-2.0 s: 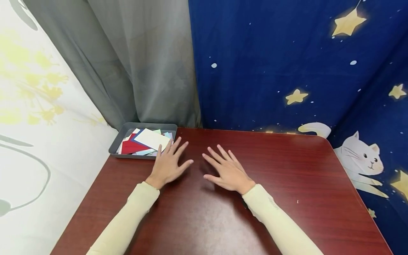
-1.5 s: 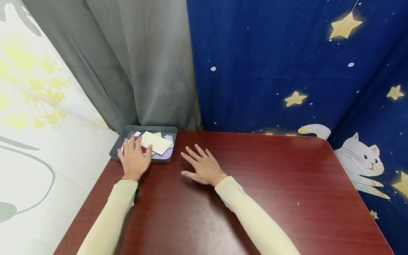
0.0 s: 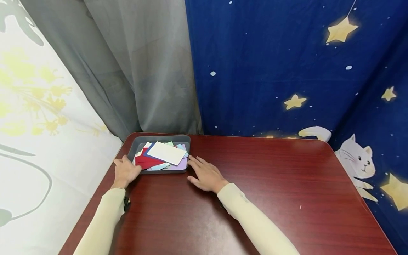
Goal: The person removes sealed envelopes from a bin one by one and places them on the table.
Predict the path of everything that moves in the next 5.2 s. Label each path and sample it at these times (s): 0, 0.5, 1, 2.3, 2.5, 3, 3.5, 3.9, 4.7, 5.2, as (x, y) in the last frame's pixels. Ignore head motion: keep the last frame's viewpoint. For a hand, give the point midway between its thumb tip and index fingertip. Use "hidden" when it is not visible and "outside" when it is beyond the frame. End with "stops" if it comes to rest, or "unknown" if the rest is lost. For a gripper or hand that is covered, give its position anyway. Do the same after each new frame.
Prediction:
gray plastic bin: (159, 154) (171, 159) (189, 166) (229, 185) (232, 189) (235, 201) (234, 205) stops
white envelope: (166, 153) (178, 157) (195, 165) (233, 183) (236, 187) (239, 197) (239, 201) stops
blue envelope: (149, 150) (160, 152) (176, 159) (210, 174) (213, 178) (215, 187) (214, 191) stops
red envelope: (149, 159) (160, 163) (177, 169) (215, 188) (217, 192) (221, 203) (220, 207) stops
left hand: (127, 162) (140, 167) (158, 172) (194, 192) (196, 196) (198, 205) (195, 208) (192, 196) stops
right hand: (184, 170) (196, 174) (216, 185) (261, 210) (264, 215) (270, 230) (269, 231) (262, 212) (237, 208) (237, 206)

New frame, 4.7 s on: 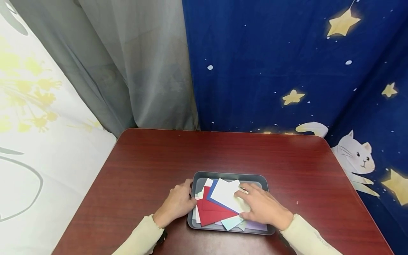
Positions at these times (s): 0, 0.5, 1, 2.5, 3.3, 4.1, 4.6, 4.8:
white envelope: (235, 198) (234, 198) (234, 199) (235, 199) (238, 198) (254, 174) (264, 161) (266, 158)
right hand: (234, 206) (234, 204) (233, 206) (230, 205) (233, 203) (247, 174) (258, 158) (260, 154)

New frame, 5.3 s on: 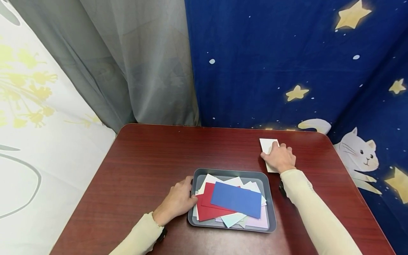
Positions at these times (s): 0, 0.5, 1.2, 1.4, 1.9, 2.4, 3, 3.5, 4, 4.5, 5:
right hand: (265, 150) (267, 151) (267, 150) (267, 151) (259, 156) (242, 176) (227, 201) (227, 205) (228, 205) (228, 204) (229, 199)

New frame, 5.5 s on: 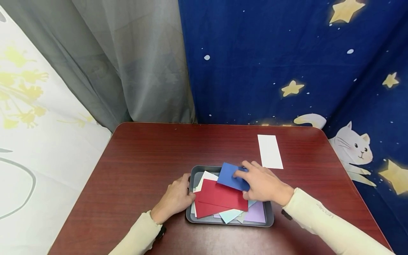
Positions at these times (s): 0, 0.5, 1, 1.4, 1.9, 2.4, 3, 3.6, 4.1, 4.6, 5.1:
blue envelope: (241, 180) (253, 168) (264, 163) (271, 159) (283, 155) (293, 154) (296, 153) stops
right hand: (235, 185) (246, 173) (259, 164) (264, 160) (277, 153) (286, 152) (289, 151) (284, 152) (264, 154) (242, 161) (226, 174)

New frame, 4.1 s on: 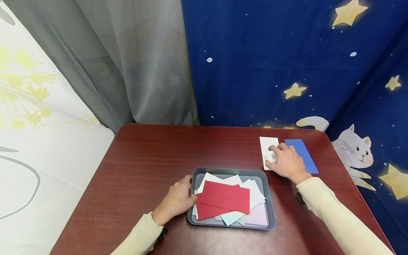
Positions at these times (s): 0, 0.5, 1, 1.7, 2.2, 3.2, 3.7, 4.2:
right hand: (266, 156) (243, 163) (228, 176) (216, 202) (214, 206) (215, 205) (216, 205) (216, 202)

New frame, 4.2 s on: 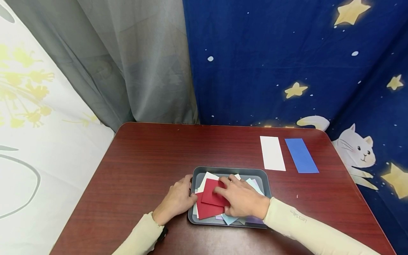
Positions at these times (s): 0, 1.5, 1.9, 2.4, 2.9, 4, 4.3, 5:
red envelope: (224, 193) (236, 179) (243, 172) (248, 167) (259, 161) (286, 154) (295, 155) (318, 154)
right hand: (217, 202) (230, 183) (236, 176) (241, 172) (252, 164) (279, 154) (287, 152) (309, 152)

